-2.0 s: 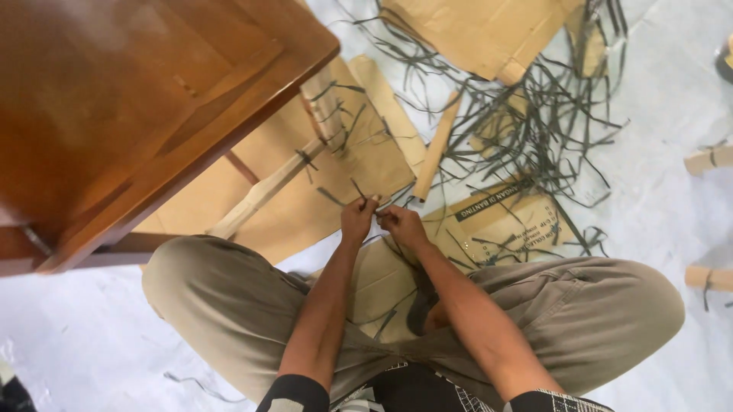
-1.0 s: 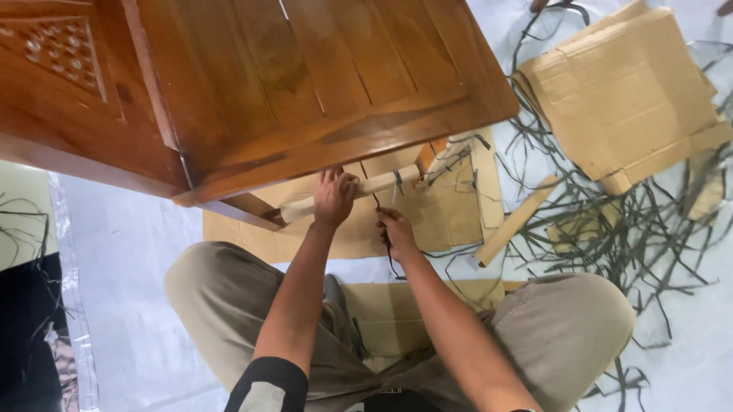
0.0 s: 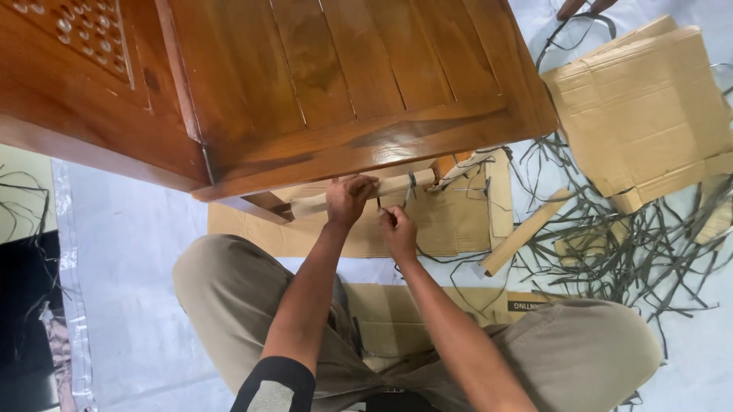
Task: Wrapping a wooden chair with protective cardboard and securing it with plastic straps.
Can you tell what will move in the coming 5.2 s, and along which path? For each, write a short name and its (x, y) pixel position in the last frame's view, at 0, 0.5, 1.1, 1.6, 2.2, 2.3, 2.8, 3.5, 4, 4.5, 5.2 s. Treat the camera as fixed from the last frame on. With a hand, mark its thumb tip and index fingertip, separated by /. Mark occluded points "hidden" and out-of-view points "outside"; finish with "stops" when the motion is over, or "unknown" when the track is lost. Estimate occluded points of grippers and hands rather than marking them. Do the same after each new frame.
black plastic strap: (379, 201) (382, 183) (378, 187) (382, 197) (379, 199) (377, 198) (380, 200) (383, 200) (381, 195) stops
right hand: (380, 211)/(380, 216) (382, 172)/(384, 182) (418, 169)/(395, 176) (375, 212)/(379, 194) (377, 212)/(377, 213) (379, 213)/(376, 211) (381, 213)/(379, 211) (386, 201)/(380, 197) (383, 198)/(388, 196) (379, 202)/(379, 202) (386, 197)/(384, 197)

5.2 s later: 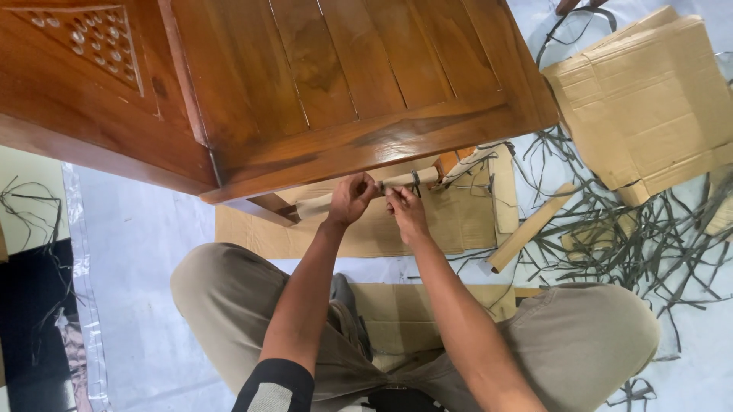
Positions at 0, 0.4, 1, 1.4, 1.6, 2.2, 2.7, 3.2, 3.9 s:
left hand: (377, 188)/(375, 192) (368, 174)/(363, 181) (366, 173)/(367, 182) (370, 177)/(370, 186) (378, 184)/(377, 191) (379, 194)/(384, 191) stops

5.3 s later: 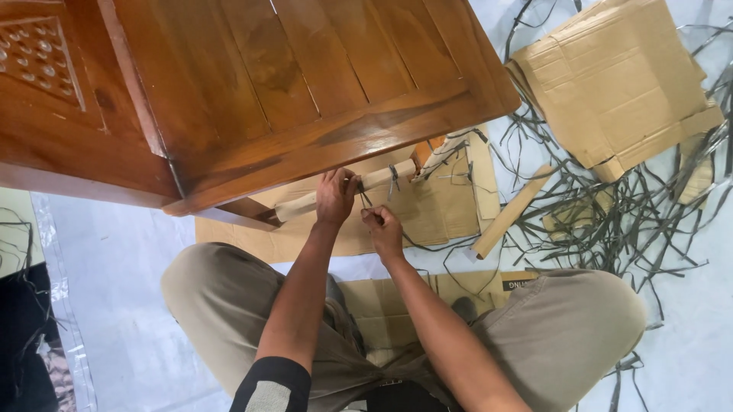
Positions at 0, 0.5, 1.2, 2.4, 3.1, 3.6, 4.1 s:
black plastic strap: (362, 192) (365, 176) stops
thin black plastic strap: hidden hidden hidden (483, 290) (486, 254) (450, 231) (389, 212)
left hand: (358, 178)/(352, 180) (365, 182)/(356, 164) (432, 243)/(443, 234) (467, 278)/(471, 275) (487, 249)/(479, 243) (453, 231)/(449, 225) (367, 183)/(368, 187)
right hand: (363, 213)/(364, 215) (377, 230)/(376, 231) (425, 253)/(423, 249) (542, 314)/(547, 324) (494, 262)/(488, 252) (448, 242)/(449, 238) (401, 233)/(403, 230)

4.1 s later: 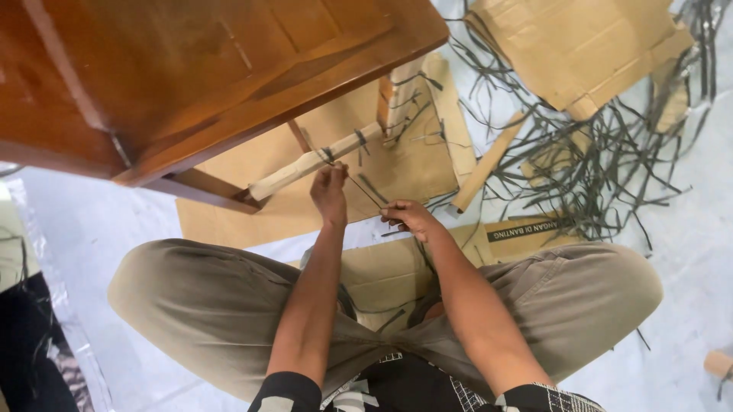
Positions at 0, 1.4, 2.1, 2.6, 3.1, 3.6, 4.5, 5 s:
thin black plastic strap: (365, 192) (347, 198) (329, 201) (331, 200) (318, 178) (309, 155) (315, 159) (321, 170)
left hand: (338, 165)/(340, 169) (320, 179)/(307, 159) (312, 161)/(307, 159) (311, 158)/(311, 159) (308, 156)/(308, 156) (309, 155)/(306, 158) stops
right hand: (381, 212)/(384, 210) (361, 201)/(364, 207) (327, 175)/(322, 172) (323, 181)/(323, 175) (320, 188)/(320, 191) (305, 147)/(309, 155) (322, 146)/(321, 162) (317, 173)/(322, 164)

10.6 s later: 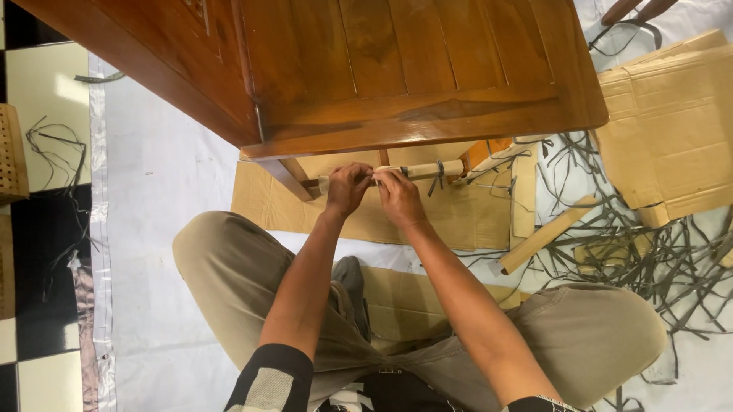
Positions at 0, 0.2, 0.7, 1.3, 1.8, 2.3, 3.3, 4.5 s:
left hand: (373, 180)/(371, 177) (374, 180)/(372, 177) (375, 180)/(373, 178) (373, 180)/(371, 177) (372, 180)/(371, 177) (370, 180)/(367, 175) (369, 180)/(371, 178) (362, 170)/(369, 165)
right hand: (379, 183)/(373, 179) (379, 183)/(373, 178) (379, 180)/(377, 172) (376, 178)/(375, 175) (375, 183)/(374, 179) (374, 184)/(373, 181) (373, 190)/(373, 185) (370, 215)/(371, 214)

